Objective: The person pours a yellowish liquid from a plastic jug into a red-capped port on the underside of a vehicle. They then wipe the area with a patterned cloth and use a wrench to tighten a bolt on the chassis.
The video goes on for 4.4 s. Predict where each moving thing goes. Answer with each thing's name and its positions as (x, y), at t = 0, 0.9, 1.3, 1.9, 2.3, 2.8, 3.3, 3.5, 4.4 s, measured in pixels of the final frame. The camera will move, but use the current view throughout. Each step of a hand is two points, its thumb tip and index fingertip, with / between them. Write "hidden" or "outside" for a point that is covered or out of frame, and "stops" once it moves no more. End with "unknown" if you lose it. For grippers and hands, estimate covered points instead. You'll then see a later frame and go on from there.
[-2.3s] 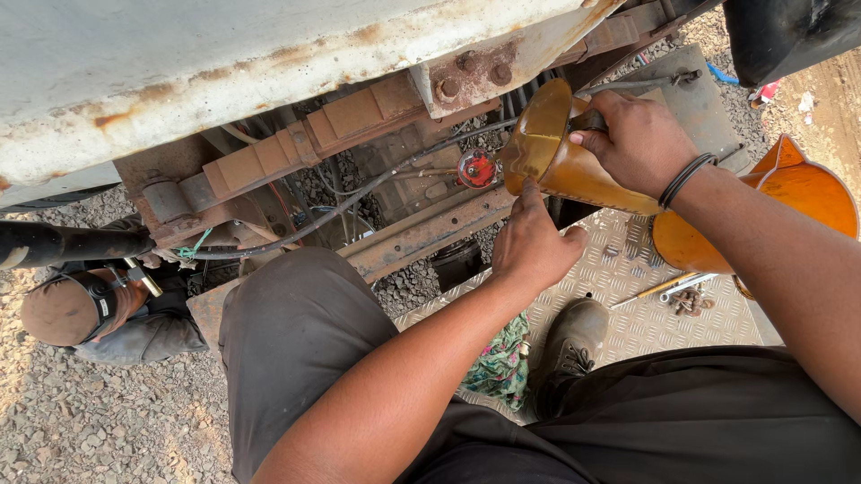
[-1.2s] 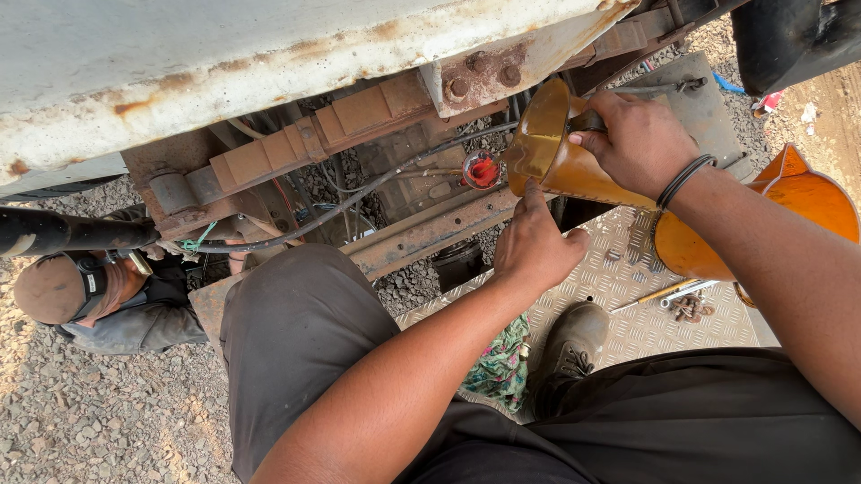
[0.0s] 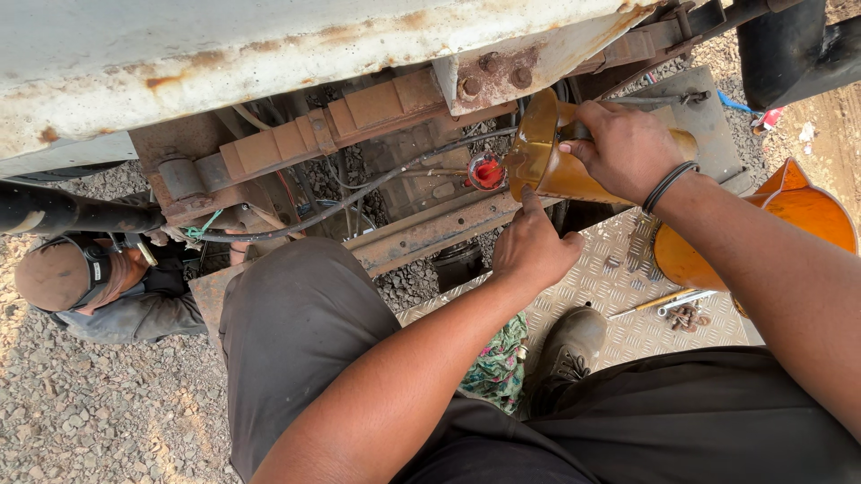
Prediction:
small yellow plastic jug: (587, 159) (575, 157) (577, 157) (573, 154) (574, 151) (578, 146) (579, 140) (579, 140) (585, 136)
left hand: (575, 239)/(519, 186) (558, 243)/(497, 193) (554, 247)/(495, 195) stops
right hand: (565, 147)/(578, 118) (538, 156)/(550, 129) (534, 155)/(548, 131) (531, 152)/(541, 123) (529, 153)/(539, 128) (519, 157)/(535, 133) stops

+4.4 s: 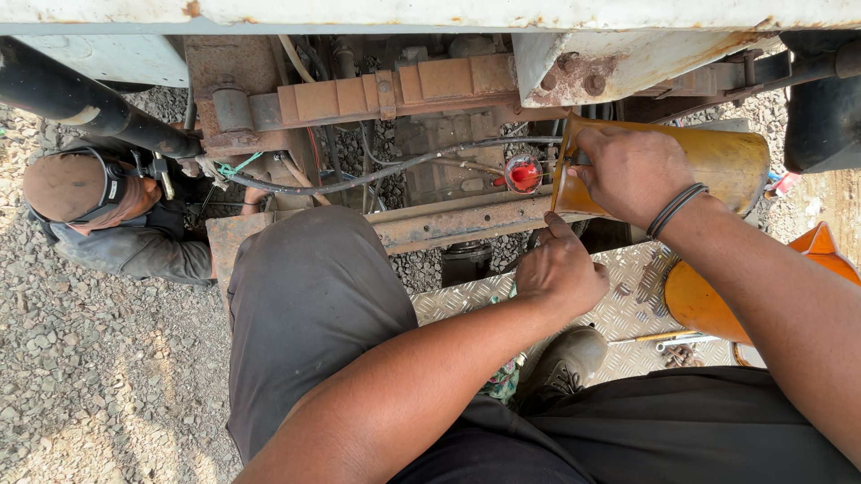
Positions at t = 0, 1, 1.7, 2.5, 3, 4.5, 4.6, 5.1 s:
small yellow plastic jug: (652, 169) (657, 175) (636, 176) (634, 215) (636, 215) (705, 282) (712, 307) (712, 307)
green floral cloth: (504, 380) (504, 380) (504, 380) (504, 380) (504, 380) (502, 334) (503, 334) (523, 334)
left hand: (600, 270)/(539, 211) (600, 271)/(538, 215) (600, 274)/(542, 215) (599, 286)/(564, 242) (608, 286)/(575, 239) (474, 368)/(475, 351) (471, 373)/(465, 351) (534, 376)/(522, 361)
right hand: (574, 172)/(594, 156) (570, 174)/(589, 157) (587, 183)/(602, 158) (628, 228)/(650, 209) (634, 261)/(656, 244) (668, 353)/(670, 349) (670, 359)/(669, 356) (686, 350)/(676, 347)

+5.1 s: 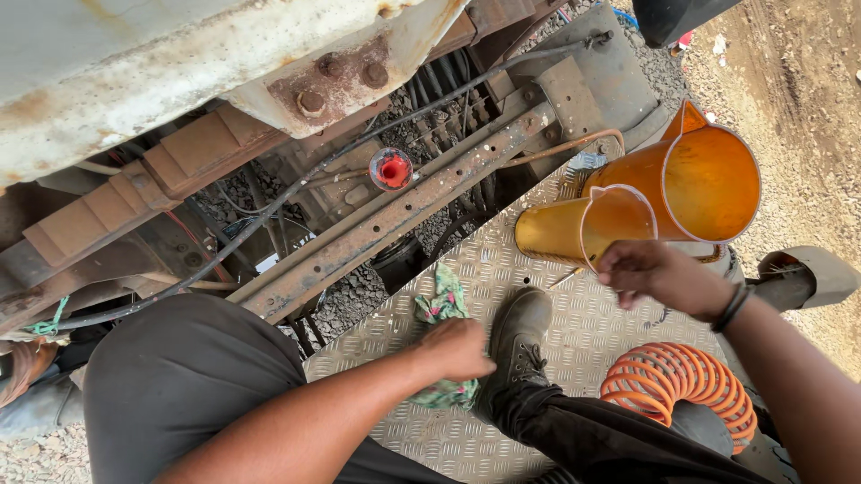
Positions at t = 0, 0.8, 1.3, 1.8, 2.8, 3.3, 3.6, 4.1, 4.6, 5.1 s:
green floral cloth: (444, 343) (526, 344) (526, 315) (456, 258) (352, 164) (311, 203) (296, 218) (279, 234) (267, 167) (257, 172)
left hand: (485, 366)/(471, 356) (509, 326)/(519, 340) (509, 277)/(539, 294) (450, 223)/(457, 225) (385, 214)/(345, 138) (289, 163)/(265, 135) (280, 147)/(250, 115) (298, 167)/(273, 123) (284, 177)/(220, 101) (278, 179)/(192, 88)
right hand: (605, 281)/(600, 279) (540, 297)/(513, 302) (525, 291)/(516, 257) (481, 299)/(480, 252) (473, 292)/(455, 236) (348, 390)/(304, 401) (357, 338)/(327, 368) (634, 224)/(781, 186) (710, 277)/outside (658, 239)/(734, 186)

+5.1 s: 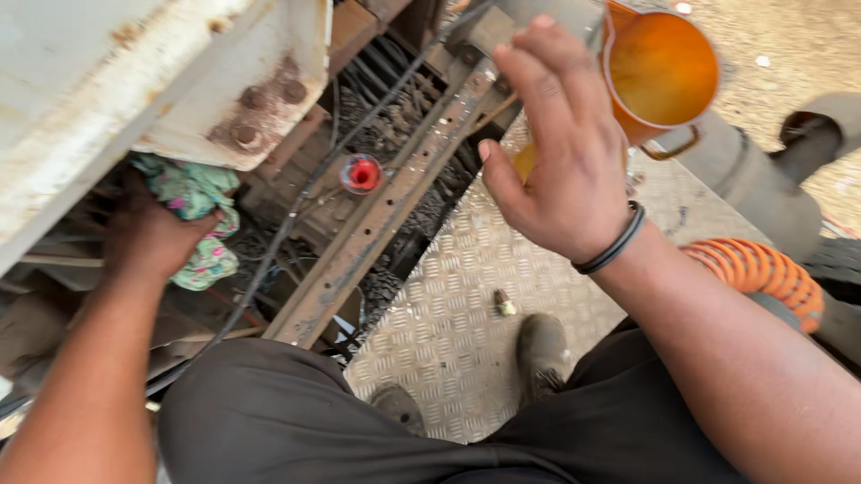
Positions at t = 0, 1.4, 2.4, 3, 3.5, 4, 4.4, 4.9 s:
green floral cloth: (196, 215) (160, 220) (168, 220) (167, 224) (159, 224) (161, 225) stops
red funnel with clear rim: (361, 175) (331, 194) (326, 198) (327, 205) (334, 202) (333, 201) stops
left hand: (224, 217)/(122, 162) (198, 218)/(106, 200) (179, 211)/(102, 203) (179, 214)/(97, 207) (194, 220)/(101, 208) (191, 220)/(100, 209) (169, 210)/(101, 207) (170, 210)/(103, 206)
right hand: (494, 141)/(512, 62) (330, 215)/(345, 171) (341, 215)/(327, 180) (339, 222)/(322, 182) (346, 221)/(333, 180) (345, 217)/(335, 179) (338, 217)/(332, 180) (334, 216)/(335, 178)

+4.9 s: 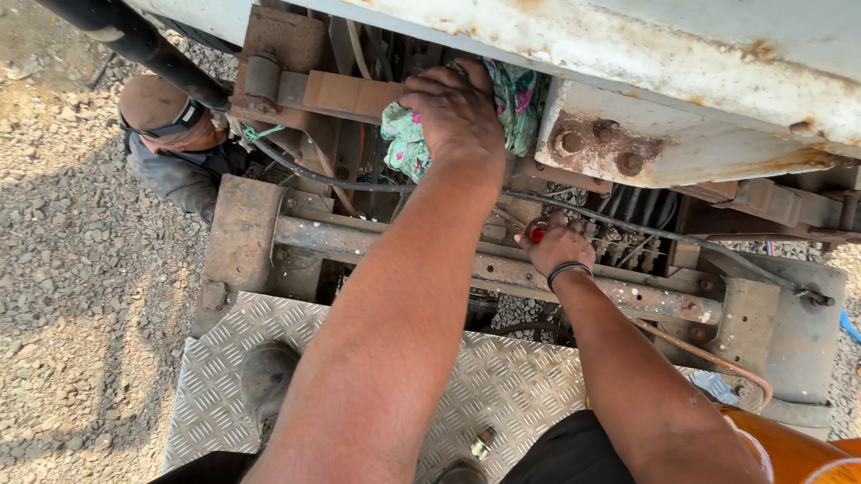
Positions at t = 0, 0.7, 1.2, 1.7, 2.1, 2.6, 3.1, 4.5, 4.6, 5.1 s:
green floral cloth: (464, 117) (467, 119) (461, 122) (463, 121) (466, 119) (469, 124) (470, 136) (468, 131) stops
left hand: (478, 114)/(455, 51) (483, 120)/(458, 52) (479, 126)/(462, 61) (481, 116)/(461, 53) (482, 112)/(458, 47) (490, 117)/(467, 53) (497, 120)/(463, 64) (490, 129)/(456, 56) (490, 125)/(457, 55) (484, 117)/(454, 50)
right hand: (519, 244)/(557, 224) (526, 251)/(543, 225) (527, 251)/(536, 210) (531, 254)/(545, 214) (522, 250)/(559, 224) (523, 255)/(551, 224) (532, 241)/(569, 221) (523, 250)/(554, 226) (522, 253)/(547, 223) (525, 254)/(547, 221)

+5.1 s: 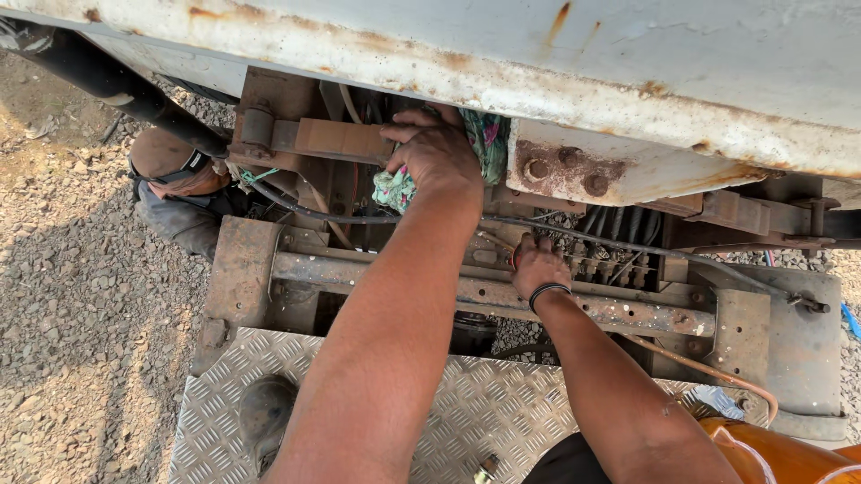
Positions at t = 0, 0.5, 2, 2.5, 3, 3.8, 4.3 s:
green floral cloth: (441, 161) (435, 181) (436, 156) stops
red funnel with clear rim: (517, 257) (515, 264) (512, 252) (514, 251) (514, 254) (516, 252) (534, 245)
left hand: (457, 151)/(424, 93) (449, 165)/(423, 127) (449, 149)/(420, 92) stops
right hand: (511, 276)/(530, 243) (519, 282)/(524, 248) (502, 267)/(528, 239) (503, 266)/(530, 236) (508, 273)/(523, 238) (511, 270)/(527, 237) (524, 260)/(547, 225)

